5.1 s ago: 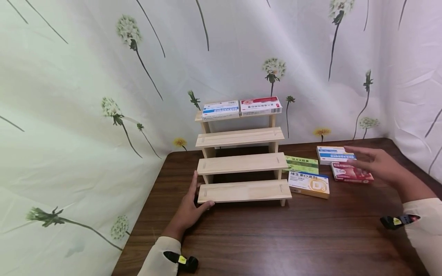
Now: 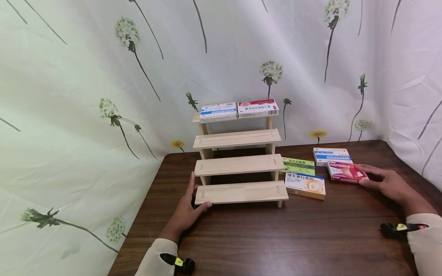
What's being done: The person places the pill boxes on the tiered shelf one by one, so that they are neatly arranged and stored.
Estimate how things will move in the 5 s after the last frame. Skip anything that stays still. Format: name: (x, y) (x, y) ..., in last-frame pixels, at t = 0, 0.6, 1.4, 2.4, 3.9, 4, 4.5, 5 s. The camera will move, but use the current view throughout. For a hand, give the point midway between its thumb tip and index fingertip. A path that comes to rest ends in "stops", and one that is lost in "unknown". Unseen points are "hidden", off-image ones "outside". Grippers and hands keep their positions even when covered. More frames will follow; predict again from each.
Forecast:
red pill box: (347, 172) (347, 169) (345, 162) (337, 150) (313, 131) (311, 130) (292, 130) (273, 132)
right hand: (348, 171) (349, 168) (347, 164) (338, 152) (314, 132) (312, 131) (293, 130) (275, 132)

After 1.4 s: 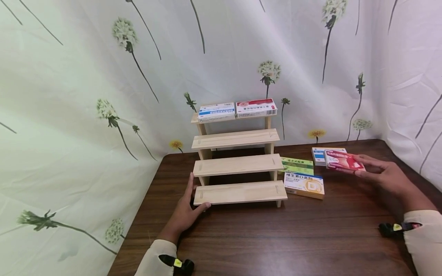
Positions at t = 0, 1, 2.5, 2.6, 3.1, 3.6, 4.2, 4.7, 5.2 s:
red pill box: (344, 162) (335, 150) (311, 131) (309, 130) (291, 129) (271, 132) (252, 135) (237, 136) (226, 136)
right hand: (346, 163) (337, 151) (313, 132) (310, 131) (292, 130) (273, 132) (253, 136) (238, 137) (226, 136)

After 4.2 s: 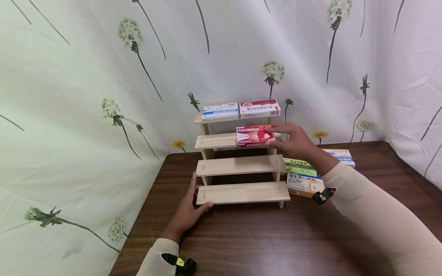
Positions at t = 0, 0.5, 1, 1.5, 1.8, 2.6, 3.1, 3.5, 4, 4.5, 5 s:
red pill box: (256, 136) (240, 136) (229, 136) (219, 137) (215, 137) stops
right hand: (257, 136) (241, 137) (229, 136) (219, 137) (215, 137) (212, 137) (214, 137) (213, 138) (213, 138) (215, 138) (221, 140)

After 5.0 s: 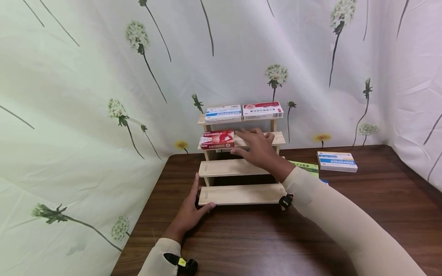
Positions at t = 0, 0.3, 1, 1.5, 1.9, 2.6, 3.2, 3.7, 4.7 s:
right hand: (224, 141) (230, 143) (242, 145) (254, 145) (265, 145) (282, 147) (294, 150) (300, 157) (308, 177)

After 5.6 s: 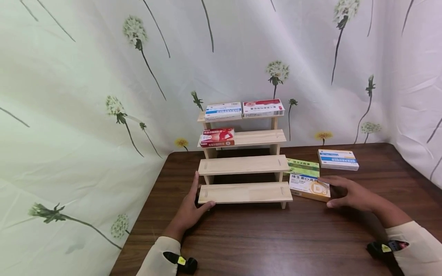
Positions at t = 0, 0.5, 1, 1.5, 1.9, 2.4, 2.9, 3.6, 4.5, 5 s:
white and orange vitamin D box: (309, 187) (309, 187) (310, 188) (310, 187) (310, 188) (311, 188) (311, 188) (313, 189) (318, 181) (319, 175)
right hand: (311, 191) (311, 191) (311, 191) (312, 191) (312, 191) (312, 191) (314, 191) (316, 190) (322, 182) (323, 177)

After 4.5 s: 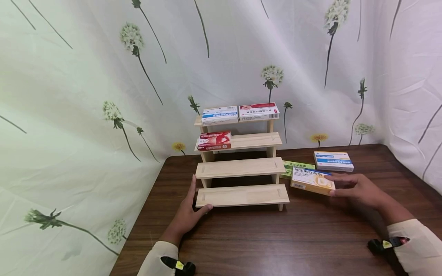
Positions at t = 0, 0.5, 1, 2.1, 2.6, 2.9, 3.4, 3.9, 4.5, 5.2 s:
white and orange vitamin D box: (313, 182) (314, 176) (316, 169) (318, 150) (315, 141) (313, 137) (304, 134) (294, 134) (281, 135) (267, 136)
right hand: (318, 183) (319, 179) (322, 172) (326, 153) (321, 143) (319, 137) (310, 133) (299, 132) (285, 132) (272, 134)

